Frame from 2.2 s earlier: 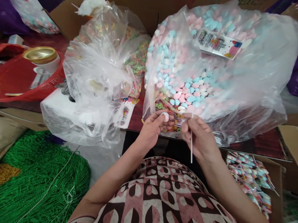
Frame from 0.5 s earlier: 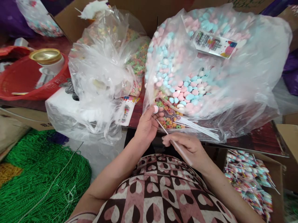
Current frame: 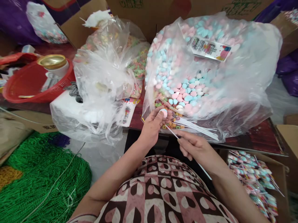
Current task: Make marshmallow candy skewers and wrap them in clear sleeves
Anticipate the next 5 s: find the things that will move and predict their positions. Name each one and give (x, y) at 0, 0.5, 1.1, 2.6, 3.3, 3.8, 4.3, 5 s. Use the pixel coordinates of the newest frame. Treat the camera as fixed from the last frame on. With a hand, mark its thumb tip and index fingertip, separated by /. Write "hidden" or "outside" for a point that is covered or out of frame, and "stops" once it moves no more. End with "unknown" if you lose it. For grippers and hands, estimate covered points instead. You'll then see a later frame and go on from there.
white skewer stick: (187, 151) (187, 145) (188, 146) (188, 135) (189, 134) (180, 138) (179, 137) (184, 135)
pink and blue marshmallow: (163, 113) (170, 117) (170, 118) (185, 128) (187, 126) (175, 131) (176, 130) (181, 129)
orange cereal ring: hidden hidden hidden hidden hidden (165, 114) (168, 116) (178, 125)
left hand: (166, 111)/(166, 108) (171, 115)/(173, 112) (171, 116)/(172, 112) (186, 131)/(190, 125) (162, 116)/(163, 116) (168, 112)/(164, 109) (170, 116)/(167, 115) (184, 121)/(180, 125)
right hand: (177, 137)/(170, 130) (181, 136)/(174, 124) (181, 135)/(173, 127) (182, 130)/(182, 139) (186, 131)/(179, 134) (177, 136)/(170, 139) (176, 135)/(169, 137) (180, 134)/(174, 138)

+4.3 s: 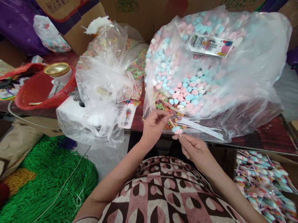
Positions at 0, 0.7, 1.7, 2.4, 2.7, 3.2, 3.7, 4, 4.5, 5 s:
white skewer stick: (181, 138) (185, 136) (187, 134) (181, 134) (180, 134) (195, 122) (197, 117) (187, 112) (184, 114) (183, 112)
pink and blue marshmallow: (177, 131) (182, 130) (184, 129) (177, 129) (177, 128) (193, 117) (195, 109) (185, 104) (182, 106) (181, 106)
orange cereal ring: (169, 117) (179, 126) (183, 124) (175, 124) (175, 125) (193, 112) (194, 106) (184, 99) (182, 102) (180, 102)
orange cereal ring: hidden hidden hidden (168, 112) (172, 117) (193, 110) (194, 103) (183, 97) (181, 100) (180, 100)
blue marshmallow: hidden hidden hidden hidden hidden (171, 101) (173, 98) (176, 109) (175, 114) (172, 112)
left hand: (170, 117)/(168, 116) (184, 122)/(181, 126) (161, 116)/(161, 118) (169, 111)/(166, 112) (173, 116)/(173, 117) (175, 103)/(174, 99) (175, 100)/(172, 99) (176, 109)/(173, 108) (172, 109)/(175, 111) (174, 111)/(173, 109)
right hand: (178, 136)/(171, 138) (181, 135)/(176, 139) (185, 134)/(178, 137) (178, 134)/(172, 137) (178, 133)/(171, 137) (191, 121)/(186, 125) (190, 116)/(186, 118) (179, 110)/(178, 114) (177, 115)/(175, 115) (178, 114)/(176, 119)

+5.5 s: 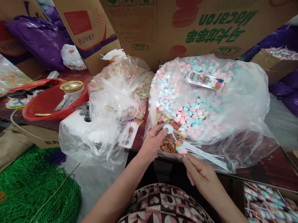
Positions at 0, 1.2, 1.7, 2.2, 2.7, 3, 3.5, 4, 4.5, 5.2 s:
white skewer stick: (184, 156) (183, 161) (179, 155) (184, 151) (181, 153) (183, 154) (180, 157) (201, 149) (196, 149) (196, 150)
pink and blue marshmallow: (182, 149) (180, 153) (178, 149) (180, 143) (178, 145) (182, 148) (177, 151) (199, 143) (194, 143) (193, 143)
orange cereal ring: (179, 145) (177, 148) (178, 145) (178, 139) (177, 141) (176, 143) (175, 146) (197, 137) (192, 138) (191, 139)
orange cereal ring: (178, 142) (176, 145) (178, 143) (177, 137) (176, 140) (175, 141) (174, 144) (195, 135) (191, 136) (190, 136)
blue marshmallow: (169, 129) (176, 137) (179, 140) (174, 132) (169, 130) (170, 129) (171, 138) (194, 129) (188, 130) (187, 131)
left hand: (170, 128)/(171, 125) (175, 140)/(179, 133) (178, 142)/(185, 137) (177, 135)/(174, 124) (181, 140)/(184, 145) (181, 143)/(188, 145) (174, 133)/(177, 136) (164, 130)/(166, 128) (165, 138)/(164, 140) (170, 144)/(168, 144)
right hand: (182, 158)/(176, 162) (180, 161)/(172, 162) (178, 154)/(176, 161) (182, 153)/(176, 156) (181, 155)/(178, 164) (181, 153)/(181, 165) (178, 157)/(173, 163) (199, 148)/(194, 150) (194, 148)/(190, 152) (194, 149)/(189, 152)

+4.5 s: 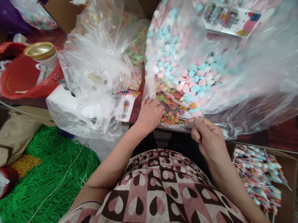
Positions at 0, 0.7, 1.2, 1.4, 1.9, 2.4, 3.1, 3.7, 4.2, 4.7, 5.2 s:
white skewer stick: (197, 119) (197, 120) (190, 131) (185, 131) (191, 124) (187, 128) (185, 130) (186, 130) (214, 121) (207, 105) (196, 111)
pink and blue marshmallow: (196, 113) (195, 113) (187, 125) (182, 125) (189, 119) (185, 123) (182, 124) (184, 124) (214, 114) (207, 98) (195, 103)
orange cereal ring: (194, 108) (193, 108) (183, 120) (178, 121) (187, 113) (181, 118) (178, 120) (183, 120) (214, 108) (205, 92) (192, 97)
orange cereal ring: (193, 105) (192, 106) (181, 118) (177, 119) (186, 111) (179, 116) (177, 118) (183, 118) (214, 106) (204, 89) (191, 95)
blue marshmallow: (190, 99) (189, 99) (177, 113) (173, 115) (183, 105) (176, 112) (173, 112) (183, 114) (214, 99) (203, 83) (189, 89)
orange cereal ring: hidden hidden (164, 104) (165, 105) (182, 101) (173, 108) (170, 109) (182, 110) (214, 94) (201, 77) (187, 83)
green cereal ring: hidden hidden hidden hidden hidden (166, 103) (168, 103) (183, 108) (215, 91) (201, 74) (186, 81)
blue and white marshmallow: hidden hidden hidden hidden hidden hidden hidden hidden (187, 94) (194, 103) (184, 111)
left hand: (163, 110)/(162, 112) (168, 115)/(166, 116) (162, 105)/(164, 106) (162, 105)/(163, 106) (165, 105)/(168, 104) (165, 105)/(164, 105) (168, 101)/(164, 102) (181, 109)/(182, 108) (186, 97)/(188, 92) (195, 105)/(194, 100) (183, 105)/(182, 104)
right hand: (195, 118)/(190, 122) (195, 119)/(188, 122) (189, 131)/(182, 134) (184, 132)/(178, 135) (189, 125)/(183, 129) (186, 129)/(180, 132) (183, 131)/(177, 134) (185, 128)/(177, 131) (211, 120)/(203, 121) (208, 103)/(199, 109) (188, 111)/(186, 111)

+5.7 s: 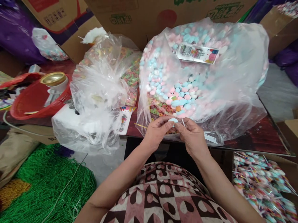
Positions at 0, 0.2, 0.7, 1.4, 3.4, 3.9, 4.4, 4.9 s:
white skewer stick: (183, 122) (183, 122) (179, 138) (179, 139) hidden hidden hidden hidden
pink and blue marshmallow: (181, 114) (181, 114) (177, 133) (176, 134) hidden hidden hidden hidden
orange cereal ring: (179, 110) (179, 110) (173, 128) (173, 130) hidden hidden hidden hidden
orange cereal ring: (178, 108) (178, 108) (172, 127) (171, 128) hidden hidden hidden hidden
blue marshmallow: (176, 103) (176, 103) (169, 123) (169, 124) hidden hidden hidden hidden
orange cereal ring: (175, 100) (175, 99) (166, 120) (167, 120) hidden hidden hidden hidden
green cereal ring: (174, 98) (174, 97) (164, 118) (166, 118) hidden hidden hidden hidden
blue and white marshmallow: (173, 121) (173, 120) (158, 111) (163, 114) hidden hidden hidden hidden
white skewer stick: hidden hidden hidden hidden hidden (183, 127) (195, 123) (179, 138)
left hand: (176, 121)/(175, 118) (177, 122)/(176, 117) (159, 110)/(158, 107) (164, 115)/(165, 110) (165, 122)/(171, 120) (167, 125)/(173, 124) (169, 120)/(177, 121) (168, 120)/(172, 123)
right hand: (175, 122)/(176, 119) (175, 122)/(174, 120) (179, 137)/(173, 140) (177, 139)/(170, 142) (251, 130)/(247, 120) (190, 127)/(189, 129) (191, 122)/(193, 123) (176, 135)/(170, 130)

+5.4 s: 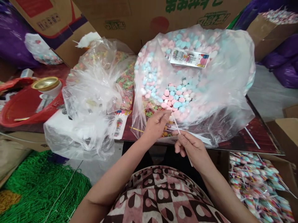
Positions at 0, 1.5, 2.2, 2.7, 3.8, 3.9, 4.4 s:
white skewer stick: (183, 139) (178, 124) (176, 130) (171, 144) (173, 147) (173, 146) (171, 134)
pink marshmallow: hidden (166, 113) (156, 119) (156, 117) (163, 127) (163, 127) (168, 126)
left hand: (169, 114)/(173, 115) (163, 115)/(164, 119) (158, 117)/(157, 119) (157, 117)/(156, 118) (162, 129)/(165, 124) (162, 129)/(165, 125) (165, 129)/(170, 123)
right hand: (178, 134)/(171, 132) (165, 117)/(169, 113) (169, 123)/(166, 119) (164, 138)/(157, 135) (163, 135)/(159, 137) (163, 134)/(159, 136) (168, 133)/(168, 138)

